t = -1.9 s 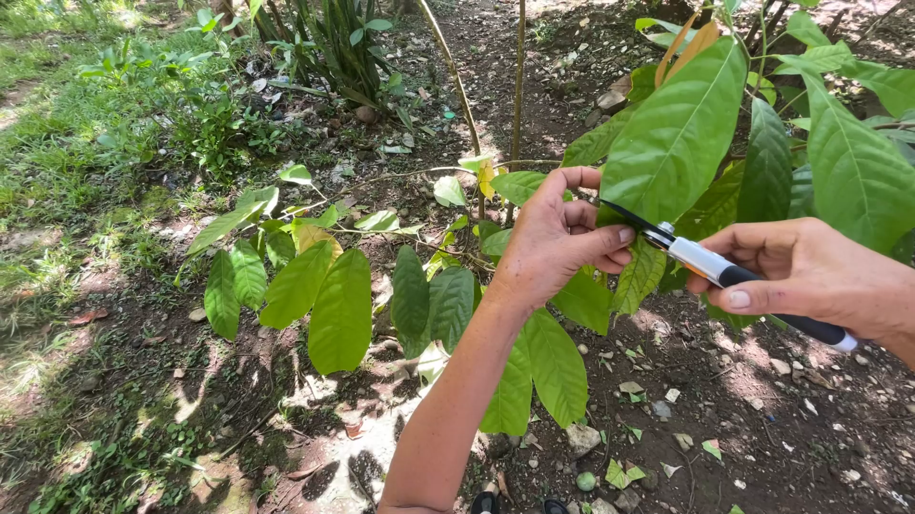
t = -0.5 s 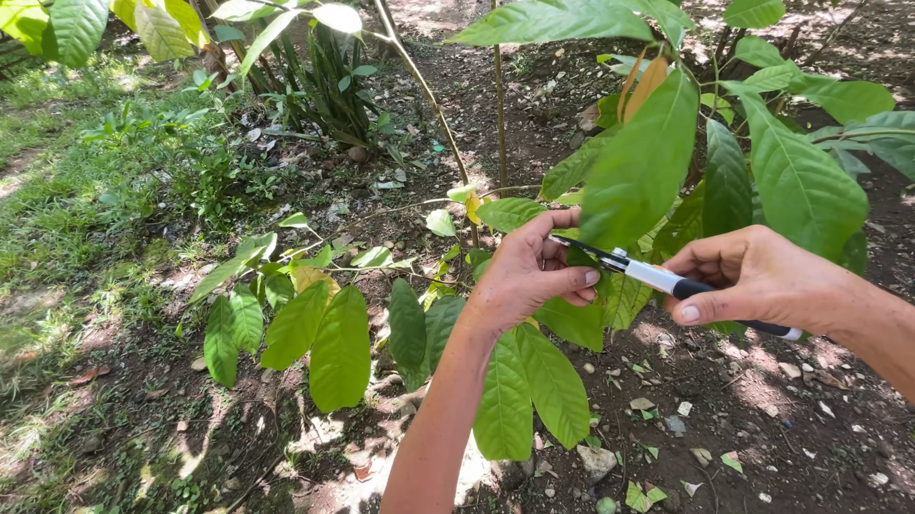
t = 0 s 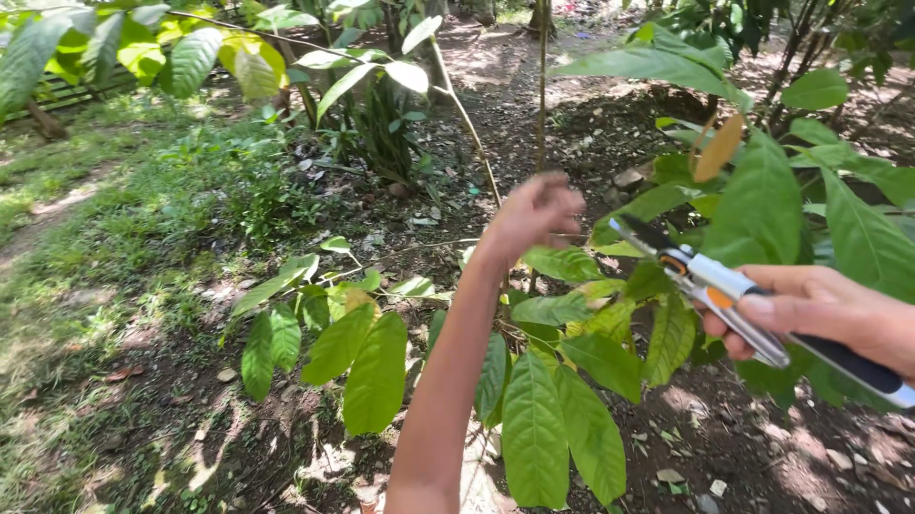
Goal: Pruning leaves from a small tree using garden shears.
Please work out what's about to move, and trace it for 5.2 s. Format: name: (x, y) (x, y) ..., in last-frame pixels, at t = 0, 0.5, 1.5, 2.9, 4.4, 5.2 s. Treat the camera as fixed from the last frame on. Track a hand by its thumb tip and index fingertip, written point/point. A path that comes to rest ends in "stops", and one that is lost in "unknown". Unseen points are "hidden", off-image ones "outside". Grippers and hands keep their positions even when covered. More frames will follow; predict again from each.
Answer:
black and white garden shears: (729, 294) (659, 207) (654, 212) (627, 213) (628, 214) (650, 229)
left hand: (580, 197)/(563, 175) (561, 88)/(566, 90) (566, 110)/(566, 96) (565, 146)/(559, 123) (571, 162)/(565, 128) (539, 197)/(544, 192)
right hand: (741, 309)/(714, 299) (657, 190)/(637, 228) (653, 195)/(636, 221) (627, 202)/(616, 229) (625, 218)/(626, 226) (650, 210)/(634, 241)

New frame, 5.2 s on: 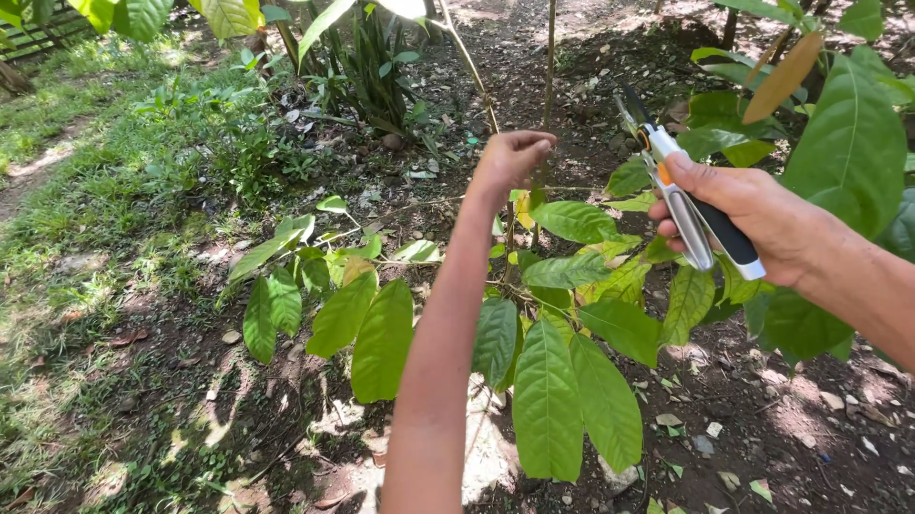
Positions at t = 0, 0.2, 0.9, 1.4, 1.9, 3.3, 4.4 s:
black and white garden shears: (681, 181) (686, 188) (681, 248) (566, 284) (519, 287) (517, 286) (589, 297)
left hand: (549, 145)/(555, 138) (550, 175)/(535, 183) (575, 225)/(571, 232) (482, 243)/(481, 242) (468, 255)/(466, 255) (473, 271)/(473, 273) (530, 280)/(531, 279)
right hand: (683, 159)/(660, 195) (687, 170)/(664, 201) (683, 237)/(671, 259) (564, 275)/(570, 307) (512, 275)/(517, 300) (510, 286)/(521, 300) (588, 306)/(593, 310)

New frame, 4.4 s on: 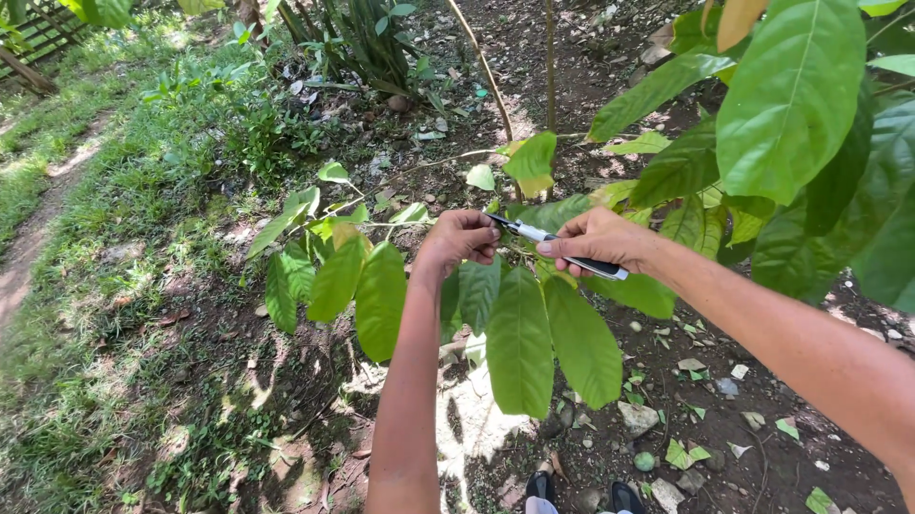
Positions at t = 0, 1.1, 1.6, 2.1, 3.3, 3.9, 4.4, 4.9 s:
black and white garden shears: (546, 243) (669, 212) (526, 267) (481, 276) (478, 266) (478, 264) (477, 266) (485, 255)
left hand: (495, 232)/(496, 231) (548, 183)/(547, 184) (454, 221)/(452, 218) (442, 228)/(442, 229) (451, 235)/(449, 235) (452, 237)/(452, 239) (452, 241)/(451, 243) (436, 244)/(437, 245)
right hand: (543, 251)/(555, 256) (676, 204)/(657, 218) (528, 252)/(523, 292) (481, 257)/(477, 297) (480, 250)/(473, 281) (480, 254)/(475, 280) (478, 257)/(473, 280) (488, 241)/(480, 271)

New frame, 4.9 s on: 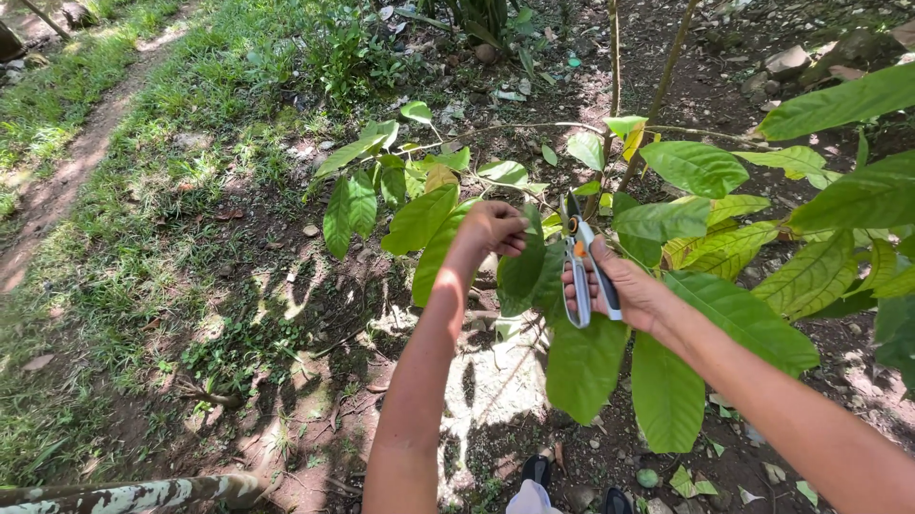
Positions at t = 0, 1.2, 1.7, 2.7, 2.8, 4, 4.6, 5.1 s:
black and white garden shears: (586, 253) (703, 275) (621, 280) (462, 323) (453, 323) (432, 314) (427, 317) (436, 317)
left hand: (527, 223)/(526, 224) (487, 274)/(480, 275) (421, 298)/(424, 301) (367, 267)/(373, 269) (370, 270)/(374, 270) (378, 280)/(386, 283) (383, 285)/(389, 288) (391, 294)/(396, 297)
right hand: (600, 239)/(571, 267) (720, 259)/(679, 280) (636, 268)/(609, 286) (462, 317)/(460, 331) (454, 318)/(453, 330) (431, 319)/(437, 320) (423, 325)/(432, 322) (433, 332)/(445, 326)

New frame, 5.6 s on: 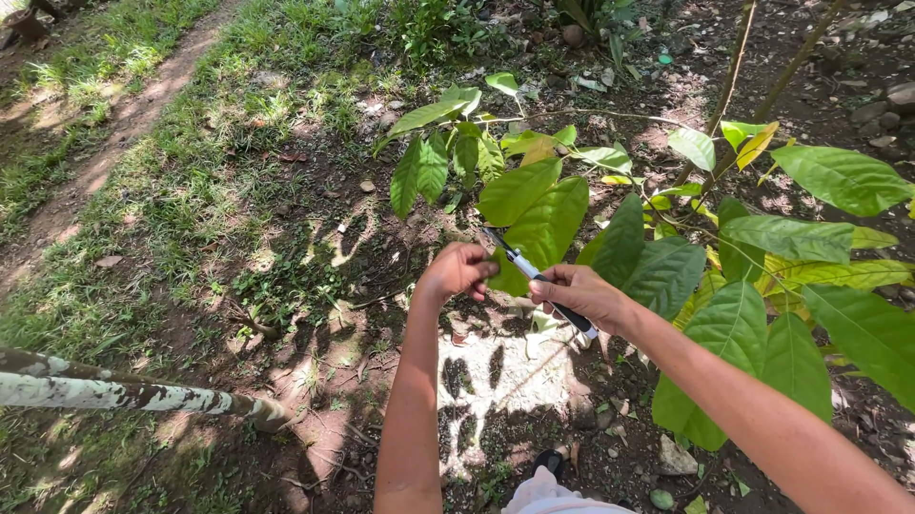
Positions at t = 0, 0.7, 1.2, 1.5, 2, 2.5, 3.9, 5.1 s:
black and white garden shears: (533, 276) (637, 267) (647, 255) (603, 262) (544, 298) (516, 303) (491, 288) (694, 329)
left hand: (492, 260)/(497, 264) (535, 225)/(507, 197) (501, 227)/(505, 220) (465, 197)/(466, 198) (463, 220)/(469, 205) (455, 242)/(458, 223) (446, 252)/(440, 239) (559, 109)/(561, 114)
right hand: (533, 290)/(537, 290) (648, 275)/(622, 270) (662, 257)/(631, 254) (621, 263)/(588, 264) (565, 310)/(533, 303) (522, 297)/(505, 312) (496, 311)/(494, 304) (717, 350)/(683, 332)

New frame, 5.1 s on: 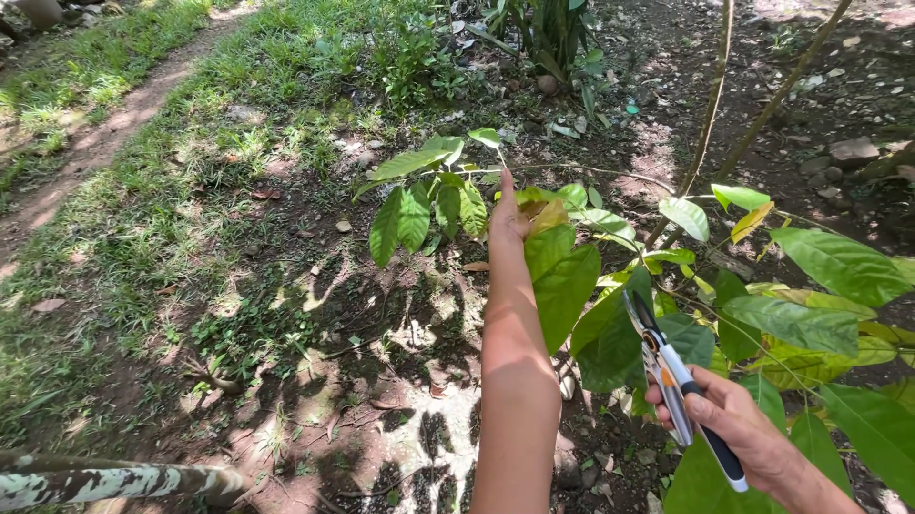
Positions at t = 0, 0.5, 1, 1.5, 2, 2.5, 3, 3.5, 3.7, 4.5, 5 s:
black and white garden shears: (671, 377) (678, 368) (705, 267) (701, 149) (675, 127) (652, 127) (626, 143) (605, 159) (603, 165) (587, 186) (701, 200)
green leaf with notched edge: (538, 200) (586, 114) (563, 143) (559, 172) (555, 174) (552, 181) (551, 190) (539, 197) (539, 202) (536, 187) (537, 200)
left hand: (531, 154)/(533, 159) (589, 131)/(589, 130) (559, 129)/(565, 121) (565, 149)/(573, 140) (562, 146)/(568, 135) (559, 144)/(560, 136) (554, 155)/(559, 147) (549, 158)/(552, 152) (550, 163)/(551, 153) (547, 164)/(548, 153) (524, 136)/(529, 111)
right hand: (693, 401)/(660, 378) (704, 392)/(665, 364) (686, 312)/(724, 249) (708, 223)/(727, 106) (693, 198)/(702, 75) (687, 189)/(690, 93) (658, 206)/(650, 106) (634, 211)/(626, 129) (630, 220)/(624, 134) (621, 241)/(599, 155) (719, 271)/(726, 160)

